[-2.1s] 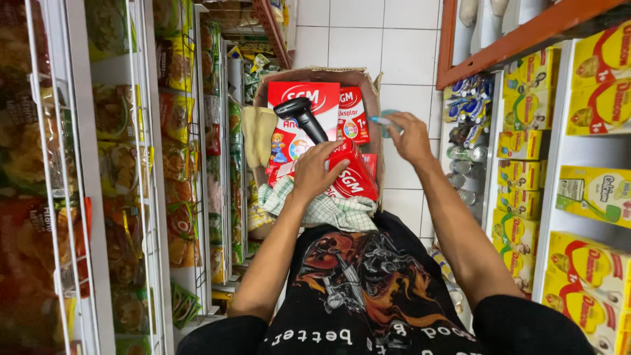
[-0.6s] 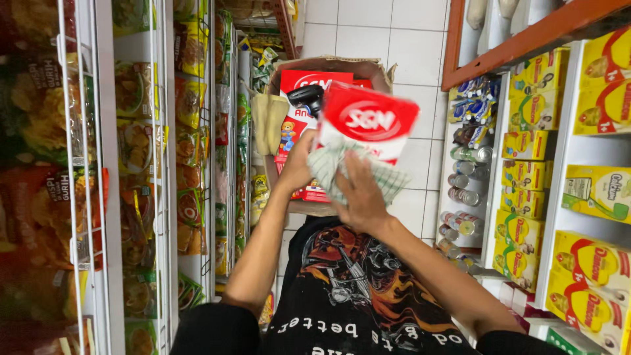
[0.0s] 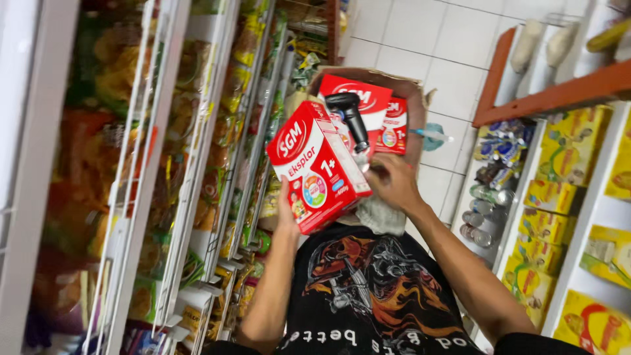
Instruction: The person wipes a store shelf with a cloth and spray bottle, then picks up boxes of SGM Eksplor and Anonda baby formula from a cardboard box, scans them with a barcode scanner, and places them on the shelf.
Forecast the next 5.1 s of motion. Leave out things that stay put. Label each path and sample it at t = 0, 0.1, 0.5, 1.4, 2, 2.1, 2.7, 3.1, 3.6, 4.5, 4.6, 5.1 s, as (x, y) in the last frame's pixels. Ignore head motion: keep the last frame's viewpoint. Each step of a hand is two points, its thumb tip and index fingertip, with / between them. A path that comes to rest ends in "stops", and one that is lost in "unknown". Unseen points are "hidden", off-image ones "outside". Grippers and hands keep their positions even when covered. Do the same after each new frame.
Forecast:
red SGM Eksplor 1+ box: (315, 168) (320, 172) (326, 166) (357, 141) (359, 127) (360, 125) (376, 98) (384, 94) (414, 95) (582, 168) outside hidden
black barcode scanner: (348, 112) (348, 112) (357, 112) (457, 191) (482, 188) (481, 184) (483, 186) (480, 182) (491, 168) outside outside hidden
left hand: (285, 176)/(308, 169) (290, 181)/(312, 174) (299, 183)/(314, 172) (326, 155)/(343, 143) (330, 139)/(346, 132) (331, 135)/(348, 129) (342, 97)/(363, 98) (350, 93)/(368, 95) (395, 125)/(389, 97) (478, 171)/(501, 145) (504, 183)/(530, 158) outside
right hand: (369, 178)/(373, 159) (367, 155)/(378, 142) (362, 138)/(365, 137) (419, 196)/(432, 184) (422, 194)/(433, 176) (421, 192)/(431, 175) (412, 191)/(422, 174) (418, 184)/(430, 167) (448, 156)/(458, 155) (530, 261)/(563, 260) (547, 286)/(583, 291) outside

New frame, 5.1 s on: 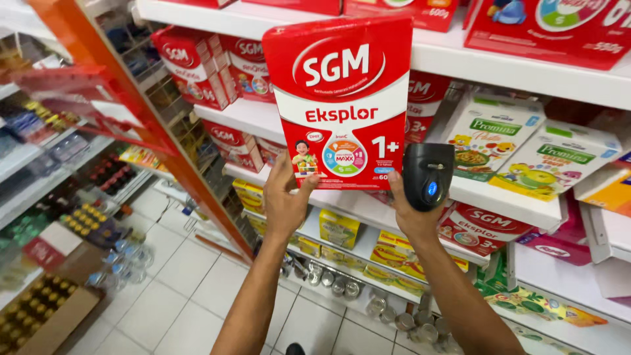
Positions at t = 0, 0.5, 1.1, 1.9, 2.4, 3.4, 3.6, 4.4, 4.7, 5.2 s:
red SGM Eksplor 1+ box: (341, 105) outside outside outside hidden hidden hidden hidden hidden hidden
black barcode scanner: (427, 176) (489, 93) (439, 20) (426, 36) (307, 170) (270, 339) (262, 334) (265, 316) (266, 318) (265, 326)
left hand: (316, 172)/(301, 148) (348, 33)/outside outside outside (260, 180)/(262, 177) outside outside outside outside outside
right hand: (391, 171)/(406, 162) (443, 79)/(486, 66) (420, 47)/outside (410, 62)/(449, 10) (288, 188)/(294, 176) outside outside/(252, 346) (255, 342)/(258, 332) (256, 343)/(259, 331) (255, 354)/(260, 339)

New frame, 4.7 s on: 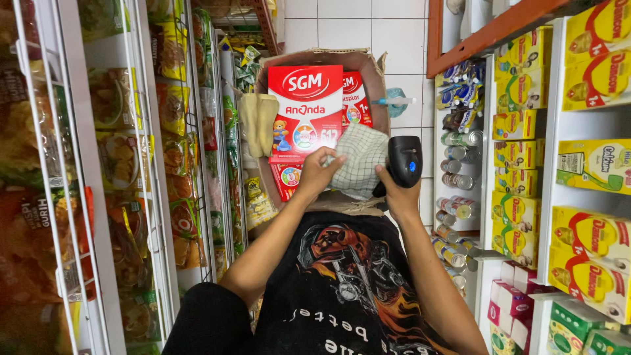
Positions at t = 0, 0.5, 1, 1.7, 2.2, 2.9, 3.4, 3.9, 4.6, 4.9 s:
black barcode scanner: (404, 162) (398, 167) (431, 160) (428, 163) (438, 149) (322, 181) (338, 193) (376, 199) (353, 206) (445, 161)
green and white checked cloth: (359, 161) (352, 164) (383, 168) (383, 172) (382, 168) (313, 150) (338, 161) (382, 157) (380, 168) (433, 144)
red SGM Eksplor 3+ box: (374, 149) (374, 149) (374, 149) (352, 134) (334, 152) (300, 157) (351, 159) (372, 164) (361, 145) (366, 153)
left hand: (342, 158)/(338, 157) (349, 145)/(343, 144) (322, 163)/(315, 129) (361, 147)/(332, 128) (335, 166)/(337, 158) (310, 189)/(306, 162) (329, 195)/(326, 171) (340, 199)/(344, 170) (329, 182)/(333, 163) (320, 169)/(324, 153)
right hand: (379, 168)/(389, 162) (372, 177)/(385, 170) (403, 170)/(418, 151) (405, 176)/(416, 157) (411, 163)/(421, 144) (321, 192)/(324, 166) (341, 207)/(344, 179) (364, 203)/(384, 173) (350, 208)/(368, 178) (419, 168)/(436, 163)

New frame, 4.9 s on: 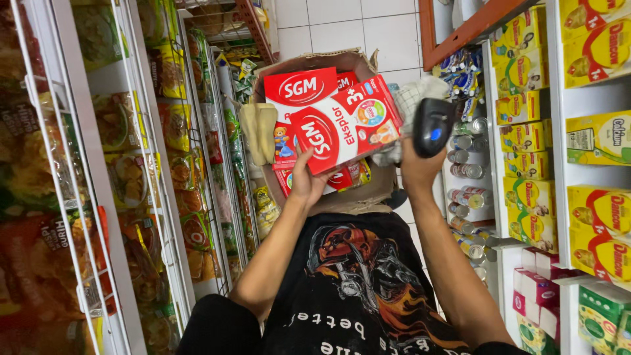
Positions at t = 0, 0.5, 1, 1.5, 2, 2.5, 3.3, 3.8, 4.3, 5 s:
black barcode scanner: (432, 127) (353, 179) (343, 158) (319, 168) (352, 131) (333, 170) (389, 142) (392, 149) (382, 187) (402, 170)
green and white checked cloth: (412, 108) (347, 129) (340, 126) (308, 143) (328, 96) (308, 151) (325, 191) stops
red SGM Eksplor 3+ box: (345, 125) (351, 102) (323, 119) (291, 118) (320, 157) (279, 116) (309, 135) (339, 157) (317, 142) (336, 154)
left hand: (308, 150)/(311, 134) (324, 150)/(349, 145) (303, 159)/(328, 183) (294, 149)/(276, 127) (314, 185)/(301, 151) (277, 149)/(270, 128) (310, 176)/(298, 140) (323, 170)/(315, 145) (309, 164)/(296, 141) (326, 180)/(333, 170)
right hand: (406, 137)/(423, 130) (346, 174)/(361, 153) (330, 172)/(340, 152) (318, 180)/(321, 156) (343, 144)/(352, 121) (327, 182)/(333, 162) (366, 158)/(370, 132) (367, 164)/(377, 151) (365, 206)/(367, 198) (395, 177)/(387, 166)

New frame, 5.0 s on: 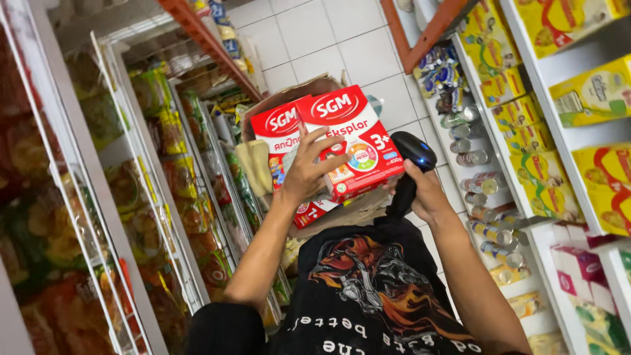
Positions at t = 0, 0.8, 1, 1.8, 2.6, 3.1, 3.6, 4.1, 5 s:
black barcode scanner: (412, 158) (536, 243) (581, 277) outside outside outside outside outside outside
red SGM Eksplor 3+ box: (350, 141) (513, 160) (585, 193) outside outside outside outside outside outside
left hand: (340, 168)/(348, 157) (442, 190)/(459, 161) (504, 219)/(525, 187) outside (613, 137)/(626, 133) outside outside outside outside
right hand: (406, 163)/(398, 156) (487, 239)/(516, 225) (535, 263)/(562, 256) outside outside outside outside outside outside

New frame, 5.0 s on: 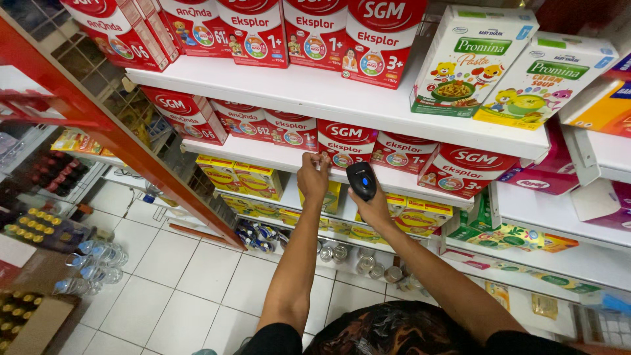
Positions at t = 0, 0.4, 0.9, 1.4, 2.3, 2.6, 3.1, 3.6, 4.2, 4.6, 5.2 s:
black barcode scanner: (362, 181) (362, 188) (289, 256) outside (234, 336) (252, 305) outside (244, 325) (247, 325) (249, 326) (238, 328)
left hand: (327, 158)/(316, 160) (324, 176)/(316, 165) (264, 289)/(266, 285) outside outside outside outside outside outside outside outside
right hand: (348, 191)/(363, 170) (348, 195)/(366, 178) (281, 273)/(278, 262) outside outside/(228, 348) (241, 328)/(243, 307) outside (239, 351)/(232, 339) (243, 352)/(240, 338) (245, 353)/(239, 339) outside/(230, 336)

